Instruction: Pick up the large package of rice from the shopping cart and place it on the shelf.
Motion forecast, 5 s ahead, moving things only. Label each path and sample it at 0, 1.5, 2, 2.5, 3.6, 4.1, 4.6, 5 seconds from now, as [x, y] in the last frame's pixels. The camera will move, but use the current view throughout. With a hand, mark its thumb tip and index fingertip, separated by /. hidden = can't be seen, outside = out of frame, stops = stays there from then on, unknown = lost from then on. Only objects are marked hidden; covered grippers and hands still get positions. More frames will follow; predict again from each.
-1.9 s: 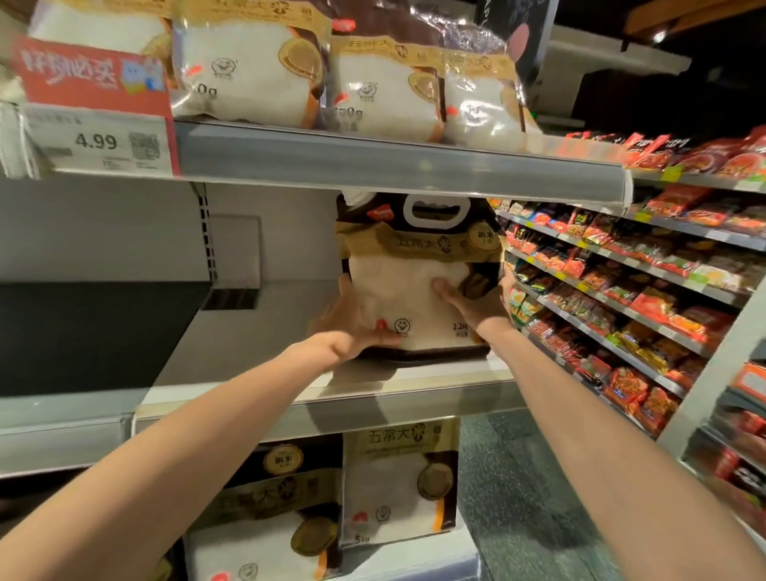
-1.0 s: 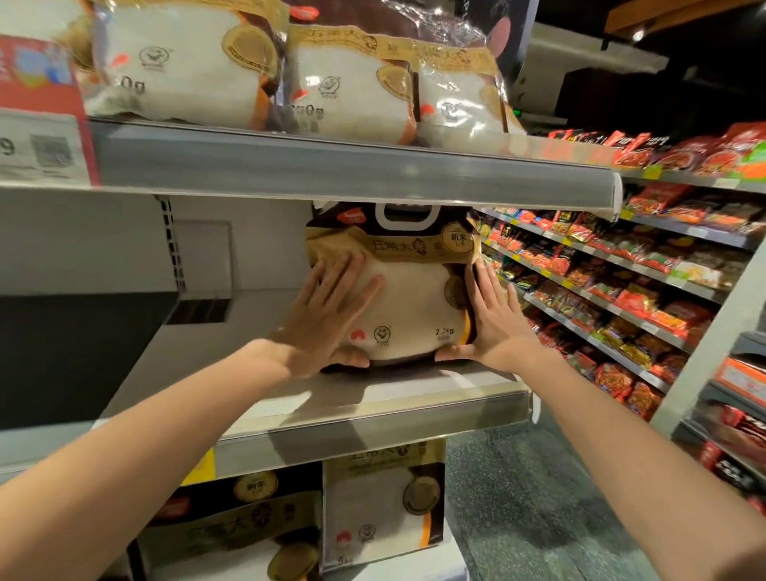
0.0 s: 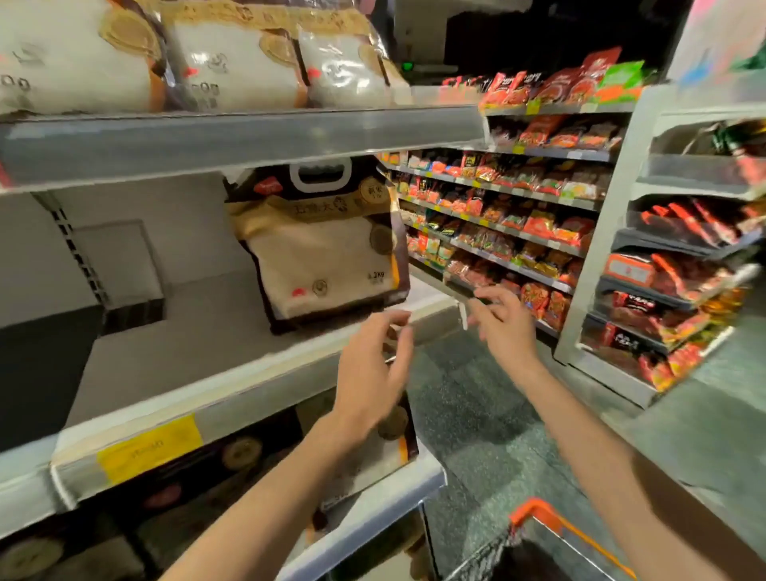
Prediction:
left hand: [409, 326]/[410, 315] outside outside outside outside outside outside outside
right hand: [472, 300]/[472, 295] outside outside outside outside outside outside outside

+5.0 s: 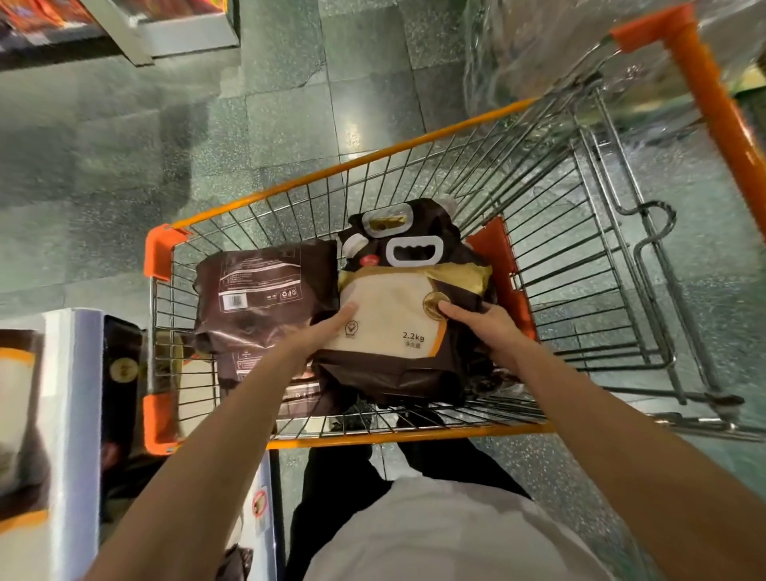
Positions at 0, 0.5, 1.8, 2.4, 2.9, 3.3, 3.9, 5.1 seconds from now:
brown and gold 2.2 kg rice bag: [401, 317] [405, 320] outside hidden hidden hidden hidden hidden
left hand: [358, 312]/[352, 339] [366, 315]/[354, 343] outside unknown
right hand: [438, 307]/[445, 306] [434, 328]/[440, 312] outside unknown

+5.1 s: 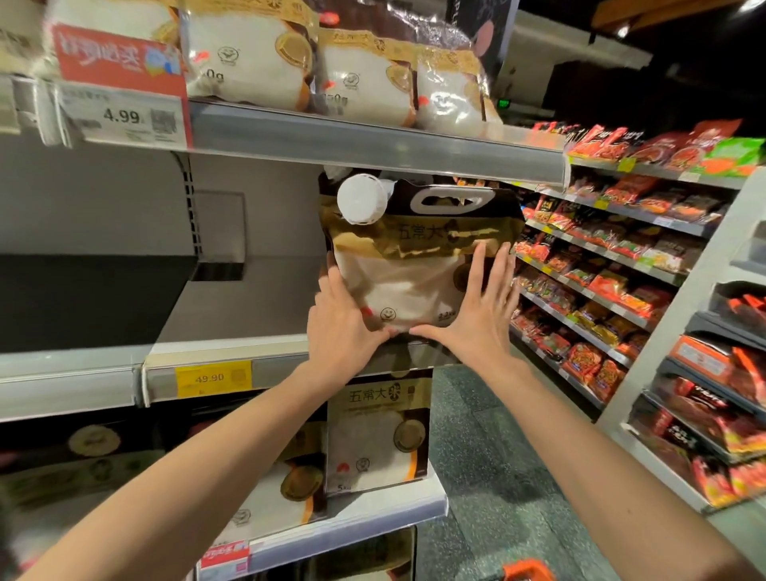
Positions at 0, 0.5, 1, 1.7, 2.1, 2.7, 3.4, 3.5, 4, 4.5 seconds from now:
brown and gold 2.2 kg rice bag: [419, 258] [412, 256] [410, 255] [407, 255] [404, 254] [401, 251] hidden hidden hidden hidden
left hand: [402, 324]/[339, 267] [394, 320]/[327, 260] [393, 274]/[371, 218] [400, 270]/[388, 232] [394, 283]/[382, 254] [452, 525]/[455, 519] outside outside outside outside
right hand: [406, 328]/[485, 244] [414, 317]/[476, 237] [427, 255]/[453, 275] [439, 281]/[457, 264] [440, 285]/[465, 253] [519, 527]/[514, 509] outside outside outside outside

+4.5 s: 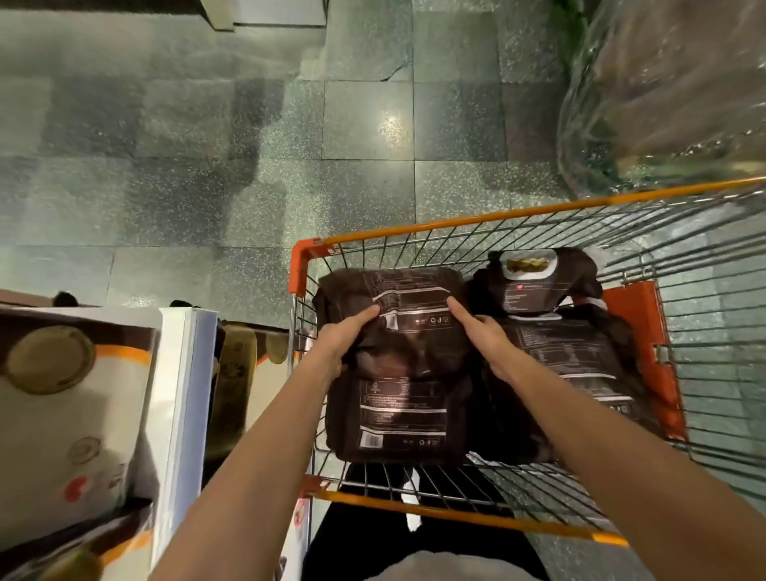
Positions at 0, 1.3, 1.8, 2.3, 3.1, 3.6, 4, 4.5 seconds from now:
brown and gold 2.2 kg rice bag: [395, 317] [372, 365] [398, 385] [526, 403] [519, 394] [510, 401] [551, 420] [563, 407]
left hand: [387, 305]/[371, 329] [350, 374]/[323, 355] [387, 393]/[350, 366] [498, 424]/[486, 411] [460, 374]/[451, 402] [454, 376]/[452, 395] [491, 396]/[491, 428] [514, 392]/[515, 409]
right hand: [446, 298]/[454, 321] [428, 364]/[418, 377] [463, 367]/[455, 351] [572, 370]/[516, 370] [559, 396]/[563, 383] [552, 410]/[563, 385] [600, 433]/[604, 404] [609, 428]/[601, 412]

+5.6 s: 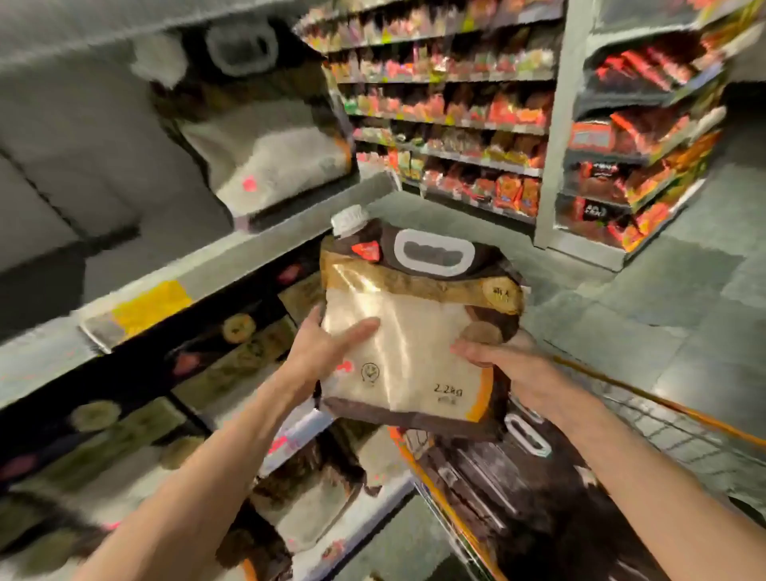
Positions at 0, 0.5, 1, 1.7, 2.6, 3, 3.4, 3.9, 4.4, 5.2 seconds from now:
brown and gold 2.2 kg rice bag: [416, 332] [119, 218] [23, 199] [52, 206] [43, 173] [74, 175] [77, 178] [76, 178] [78, 184] [35, 165]
left hand: [379, 322]/[351, 310] [110, 268]/[55, 227] outside [56, 278]/outside [69, 214]/outside [90, 229]/[25, 194] [92, 229]/[41, 221] [95, 226]/[43, 177] [99, 215]/[52, 173] [218, 261]/[218, 253]
right hand: [455, 355]/[458, 339] [198, 245]/[204, 206] [139, 195]/[137, 150] [105, 222]/[150, 214] [79, 140]/[102, 125] [106, 212]/[164, 165] [120, 217]/[160, 166] [151, 205]/[132, 157] [158, 216]/[130, 158] [289, 244]/[282, 238]

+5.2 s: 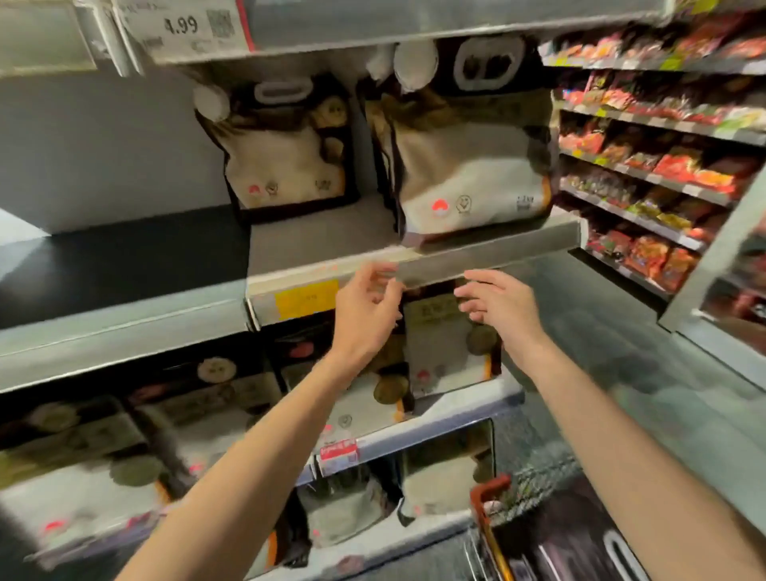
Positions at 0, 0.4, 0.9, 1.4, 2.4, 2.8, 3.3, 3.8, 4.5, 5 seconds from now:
left hand: [396, 281]/[398, 272] [543, 527]/[543, 522] outside outside outside outside outside/[595, 564] outside outside outside
right hand: [468, 285]/[462, 276] outside outside outside outside outside outside outside outside outside

